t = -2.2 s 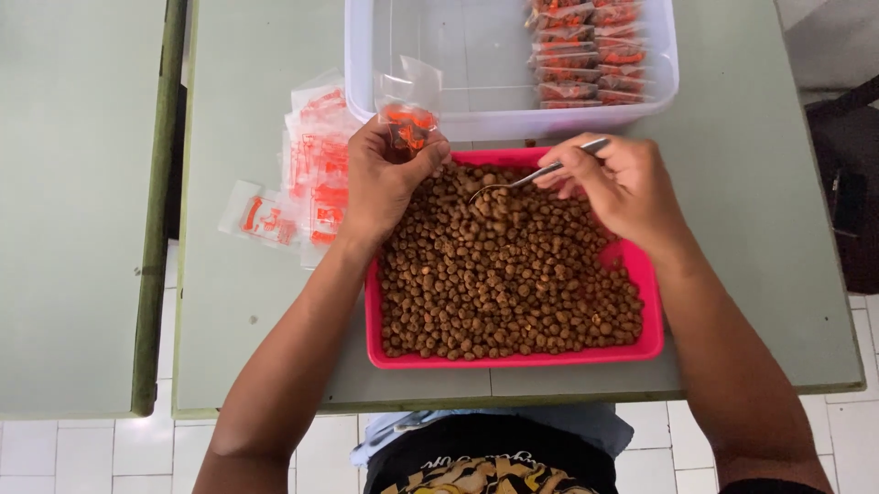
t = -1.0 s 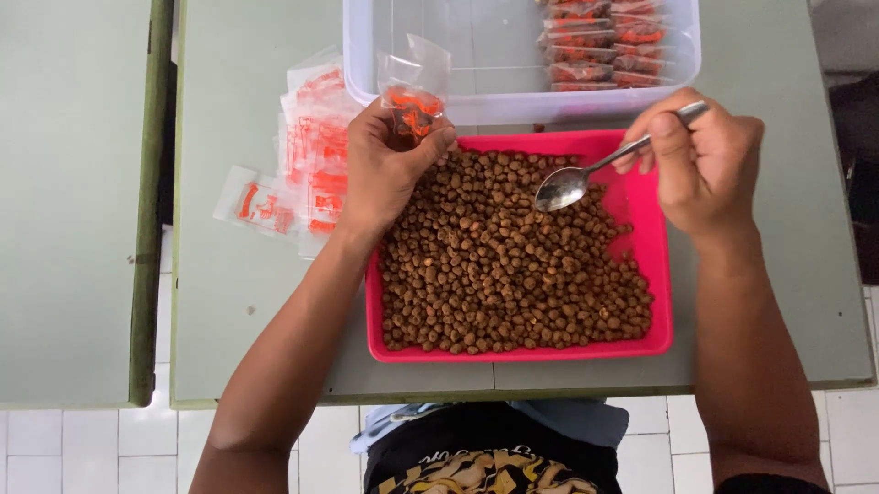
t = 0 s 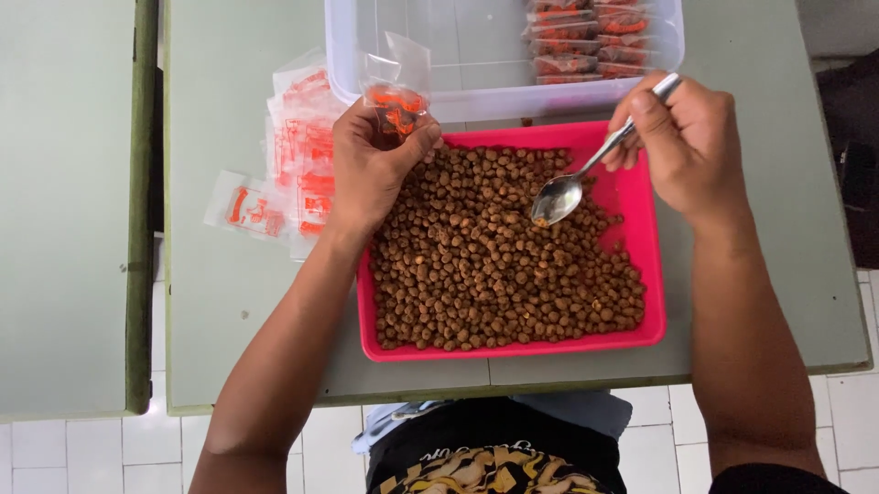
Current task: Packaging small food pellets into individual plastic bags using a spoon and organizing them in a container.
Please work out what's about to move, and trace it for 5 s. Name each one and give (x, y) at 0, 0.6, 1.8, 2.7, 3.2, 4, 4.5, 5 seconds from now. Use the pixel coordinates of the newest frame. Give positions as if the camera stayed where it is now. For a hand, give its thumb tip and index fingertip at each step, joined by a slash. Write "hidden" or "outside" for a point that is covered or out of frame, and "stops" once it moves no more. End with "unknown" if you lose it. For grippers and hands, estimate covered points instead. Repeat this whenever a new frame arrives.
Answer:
metal spoon: (603, 152) (586, 166) (646, 86) (578, 132) stops
small clear plastic bag with orange print, holding pellets: (396, 96) (398, 97) (429, 120) (379, 70) (379, 74) (395, 88) stops
left hand: (439, 126)/(425, 122) (441, 127)/(426, 111) (455, 140)/(450, 127) (401, 102)/(408, 80) (426, 124)/(419, 83) (390, 99)/(426, 83) (388, 95)/(417, 78) (416, 114)/(419, 99)
right hand: (630, 95)/(613, 127) (611, 110)/(597, 136) (728, 65)/(690, 77) (604, 97)/(588, 117) stops

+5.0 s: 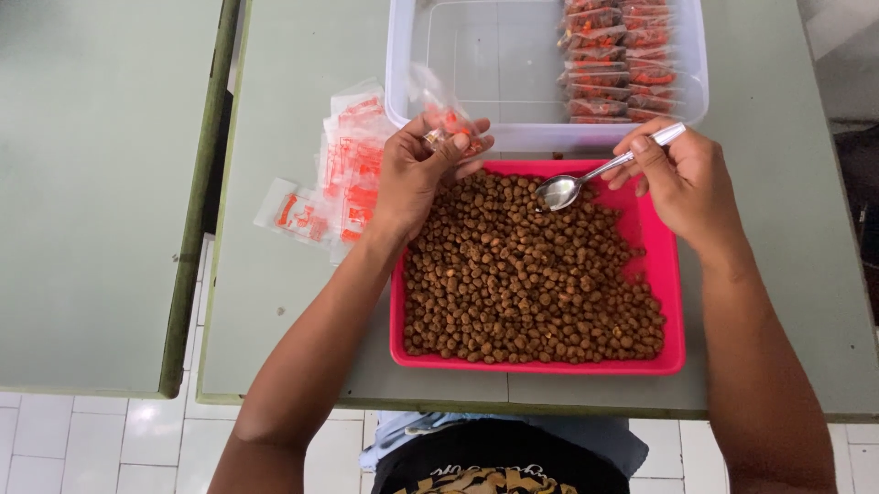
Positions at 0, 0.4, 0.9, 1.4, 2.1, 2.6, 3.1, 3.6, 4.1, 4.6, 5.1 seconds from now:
metal spoon: (606, 167) (607, 168) (607, 167) (609, 166) (635, 158) (628, 159) (625, 163) (633, 161) (637, 159) (643, 160) (653, 159)
small clear plastic bag with orange print, holding pellets: (445, 115) (445, 105) (448, 113) (457, 110) (457, 95) (456, 88) (461, 102) (472, 131) (476, 136) (489, 138) (498, 162)
left hand: (467, 140)/(470, 127) (442, 120)/(471, 110) (472, 147)/(483, 134) (478, 154)/(468, 123) (469, 142)/(449, 135) (462, 133)/(451, 117) (485, 167)/(449, 82) (496, 176)/(479, 105) (496, 175)/(481, 118) (497, 182)/(484, 120) (511, 195)/(503, 143)
right hand: (632, 138)/(620, 153) (632, 138)/(619, 154) (633, 138)/(619, 154) (634, 138)/(621, 153) (668, 131)/(649, 144) (658, 133)/(641, 147) (651, 136)/(635, 152) (663, 127)/(647, 147) (674, 122)/(655, 142) (686, 118)/(668, 139) (704, 116)/(683, 130)

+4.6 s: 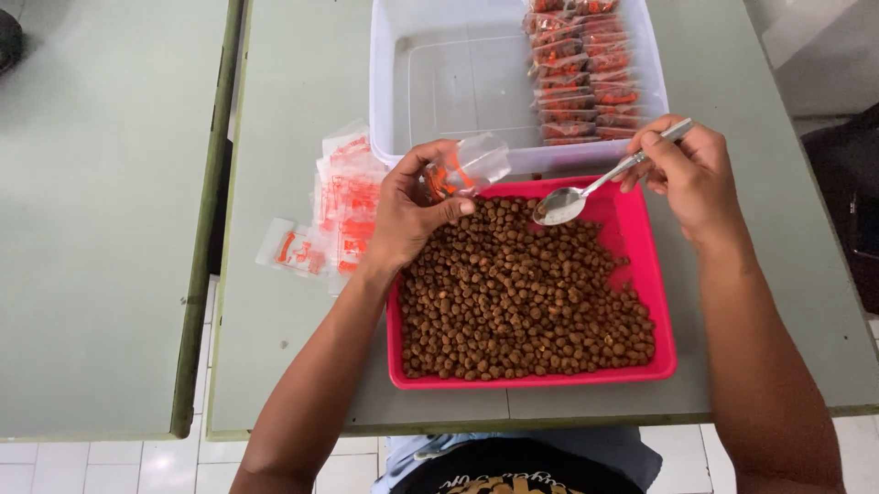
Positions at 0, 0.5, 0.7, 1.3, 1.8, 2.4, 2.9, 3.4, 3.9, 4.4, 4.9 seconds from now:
metal spoon: (610, 174) (617, 174) (630, 173) (563, 177) (645, 135) (638, 179) (652, 171) (651, 177) (591, 199) (561, 217) (553, 219)
small clear plastic bag with orange print, holding pellets: (461, 167) (471, 188) (478, 197) (490, 189) (447, 157) (449, 139) (431, 146) (427, 147) (417, 142) stops
left hand: (473, 206)/(456, 151) (487, 217)/(475, 170) (492, 224)/(483, 174) (499, 231)/(493, 168) (450, 174)/(457, 168) (458, 179)/(464, 159) (441, 170)/(450, 150) (436, 167)/(445, 149) (436, 167)/(438, 139) stops
right hand: (642, 134)/(629, 154) (657, 132)/(640, 145) (671, 129)/(657, 131) (607, 176)/(580, 179) (704, 121)/(676, 132) (661, 163)/(645, 178) (677, 145)/(662, 163) (674, 141)/(659, 173) (601, 157)/(596, 180) (565, 182)/(558, 196) (564, 177)/(559, 193)

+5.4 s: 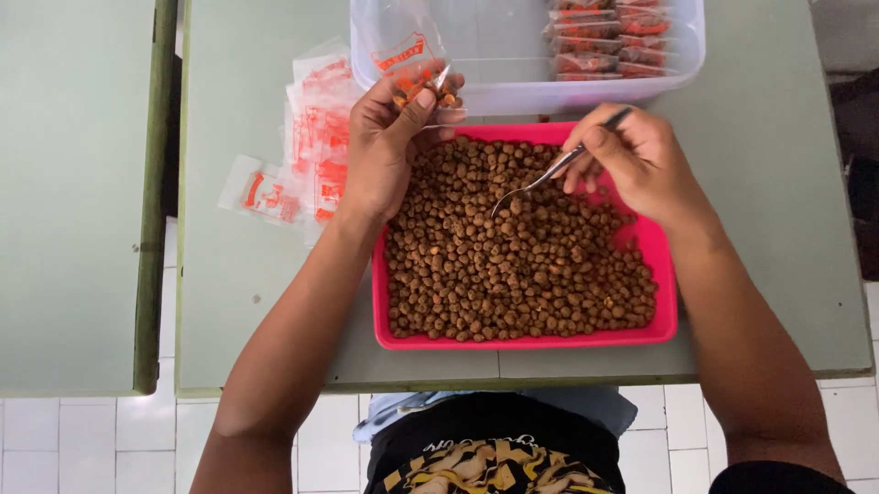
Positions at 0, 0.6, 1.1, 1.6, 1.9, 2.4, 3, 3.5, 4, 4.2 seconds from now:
metal spoon: (552, 172) (502, 184) (516, 195) (521, 204) (527, 207) (525, 182) (526, 173) (539, 167) (592, 148) (620, 131)
small clear plastic bag with orange print, holding pellets: (412, 66) (410, 66) (412, 65) (413, 67) (415, 68) (414, 70) (414, 68) (414, 64) (454, 72) (467, 88)
left hand: (431, 94)/(438, 65) (427, 93)/(434, 64) (429, 92)/(437, 65) (430, 91)/(438, 63) (430, 92)/(437, 64) (431, 92)/(437, 66) (432, 92)/(438, 65) (432, 92)/(439, 66) (459, 110)/(470, 82) (483, 132)/(481, 99)
right hand: (585, 133)/(568, 149) (548, 183)/(523, 182) (544, 178)/(527, 181) (540, 177)/(521, 191) (544, 175)/(526, 190) (562, 145)/(542, 163) (566, 140)/(547, 154) (586, 125)/(569, 136) (647, 102)/(632, 104) (683, 90)/(674, 89)

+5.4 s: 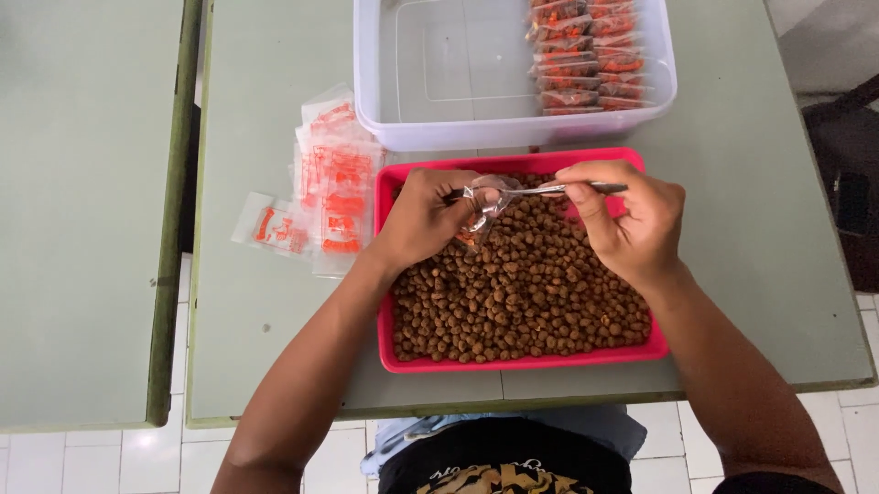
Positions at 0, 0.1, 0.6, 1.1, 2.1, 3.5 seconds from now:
metal spoon: (541, 189) (549, 187) (558, 179) (546, 194) (624, 161) (588, 204)
small clear plastic bag with orange print, holding pellets: (481, 210) (481, 210) (483, 206) (482, 210) (450, 190) (525, 187)
left hand: (503, 196)/(506, 207) (503, 190)/(500, 214) (502, 203)/(498, 209) (499, 196)/(507, 198) (463, 156)/(465, 177) (527, 221)/(522, 198)
right hand: (577, 177)/(564, 171) (589, 174)/(576, 170) (592, 165)/(577, 162) (584, 183)/(568, 179) (674, 160)/(640, 167) (531, 216)/(541, 200)

